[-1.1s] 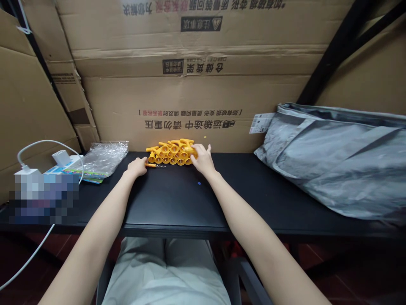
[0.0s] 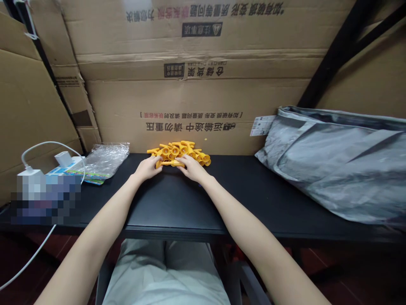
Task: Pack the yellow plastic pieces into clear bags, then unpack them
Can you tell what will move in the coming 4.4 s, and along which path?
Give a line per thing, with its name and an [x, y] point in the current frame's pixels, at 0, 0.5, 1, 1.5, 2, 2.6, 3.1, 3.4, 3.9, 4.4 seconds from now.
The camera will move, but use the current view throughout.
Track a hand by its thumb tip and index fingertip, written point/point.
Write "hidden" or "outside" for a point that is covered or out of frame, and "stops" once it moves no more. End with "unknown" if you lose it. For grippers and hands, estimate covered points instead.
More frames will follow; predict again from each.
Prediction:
right hand: [178, 166]/[173, 160] [177, 167]/[175, 156] [176, 159]/[181, 163] [176, 159]/[181, 161] [177, 156]/[183, 163] [174, 166]/[173, 160] [174, 165]/[176, 163] [173, 169]/[176, 167] [174, 169]/[175, 167] [172, 172]/[176, 173]

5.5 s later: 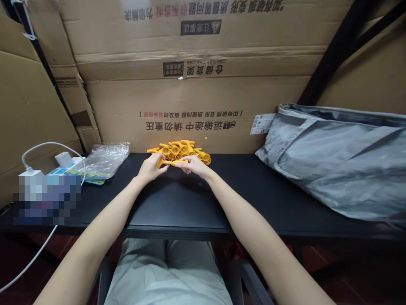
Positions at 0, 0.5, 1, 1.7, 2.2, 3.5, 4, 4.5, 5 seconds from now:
yellow T-handle with metal screw: [164, 162] [161, 162] [161, 162] [161, 162] [174, 134] [194, 143] hidden hidden hidden
yellow flared plastic sleeve: [180, 162] [175, 162] [176, 162] [175, 162] [185, 147] [203, 151] [206, 153] hidden hidden
left hand: [167, 166]/[165, 160] [163, 164]/[160, 160] [164, 165]/[161, 160] [162, 163]/[160, 159] [157, 162]/[157, 147] [155, 156]/[154, 154] unknown
right hand: [175, 165]/[178, 168] [172, 171]/[172, 158] [174, 166]/[174, 161] [174, 167]/[173, 159] [185, 153]/[185, 145] [199, 151]/[202, 147] [204, 152]/[204, 150] [214, 155]/[212, 151] [214, 156]/[213, 152]

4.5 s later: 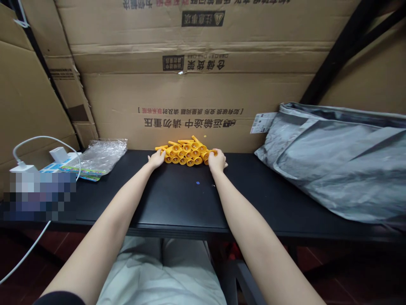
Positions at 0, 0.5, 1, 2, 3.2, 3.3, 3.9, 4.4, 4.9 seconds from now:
clear plastic bag with colored header: [103, 156] [102, 155] [104, 151] [128, 161] [123, 158] [125, 158] [130, 165] [129, 164] [126, 150]
yellow plastic T-shaped piece: hidden [162, 154] [162, 154] [162, 154] [163, 159] [159, 162] [156, 170] [153, 170] [140, 165]
left hand: [162, 150]/[163, 150] [120, 159]/[114, 149] [114, 156]/[117, 152] [145, 160]/[140, 162] [145, 164]/[144, 166] [146, 162]/[145, 164] [138, 157]/[137, 160] [113, 160]/[104, 153] [99, 154]/[94, 145]
right hand: [213, 153]/[211, 149] [213, 154]/[211, 150] [213, 154]/[211, 151] [212, 148]/[212, 150] [171, 159]/[171, 158] [167, 162]/[167, 161] [159, 178]/[157, 169] [158, 177]/[158, 171] [150, 173]/[147, 165]

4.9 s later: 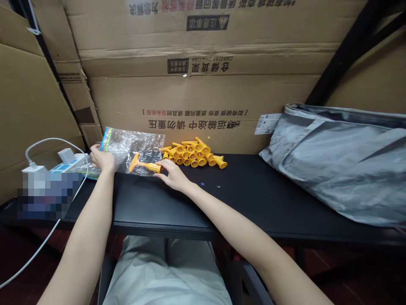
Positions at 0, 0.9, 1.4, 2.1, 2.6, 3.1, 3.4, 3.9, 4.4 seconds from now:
clear plastic bag with colored header: [132, 152] [170, 161] [169, 166] [151, 166] [150, 168] [150, 168] [150, 168] [152, 171] [154, 173]
yellow plastic T-shaped piece: [145, 166] [160, 162] [153, 169] [145, 173] stops
yellow plastic T-shaped piece: hidden hidden hidden hidden [217, 158] [210, 134] [183, 163] [166, 165] [157, 170]
left hand: [105, 155]/[101, 146] [145, 158]/[146, 156] [149, 160]/[147, 157] [131, 165]/[129, 155] [139, 160]/[136, 152] [139, 161]/[137, 155] [139, 161]/[137, 155] [140, 160]/[141, 155] [144, 156]/[148, 156]
right hand: [155, 174]/[152, 166] [166, 169]/[165, 161] [162, 176]/[161, 167] [213, 147]/[210, 146] [218, 165]/[220, 161] [211, 141]/[213, 137] [187, 165]/[187, 161] [173, 168]/[170, 161] [167, 178]/[163, 172]

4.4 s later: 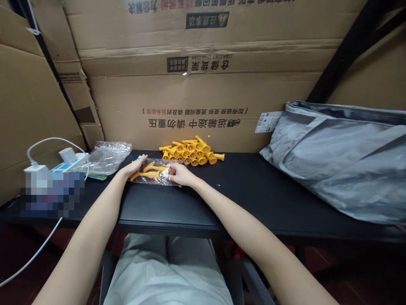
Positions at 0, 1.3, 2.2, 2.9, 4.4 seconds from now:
yellow plastic T-shaped piece: [157, 169] [150, 165] [156, 166] stops
left hand: [144, 155]/[148, 155] [135, 150]/[143, 155] [146, 159]/[148, 157] stops
right hand: [168, 177]/[164, 170] [151, 179]/[152, 175] [228, 143]/[221, 149] [221, 160]/[222, 154] [201, 146]/[201, 140]

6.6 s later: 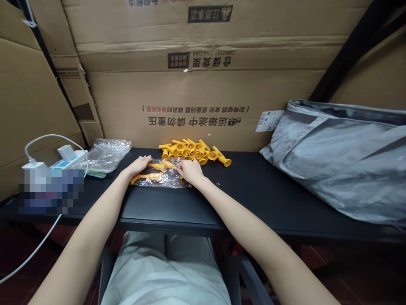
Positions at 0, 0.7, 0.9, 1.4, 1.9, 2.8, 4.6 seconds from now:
clear plastic bag with colored header: [159, 173] [159, 170] [158, 170] [152, 167] [152, 167] [152, 167] hidden
yellow plastic T-shaped piece: [171, 166] [160, 162] [164, 165] [155, 163] stops
yellow plastic T-shaped piece: hidden hidden hidden hidden [218, 157] [186, 157] [160, 176]
left hand: [151, 156]/[153, 159] [147, 153]/[149, 151] [152, 158]/[150, 152] [143, 155]/[141, 150] stops
right hand: [177, 168]/[179, 172] [170, 172]/[167, 163] [169, 173]/[165, 163] [217, 152]/[216, 146] [222, 162]/[224, 156] [183, 161]/[180, 154] [165, 175]/[162, 174]

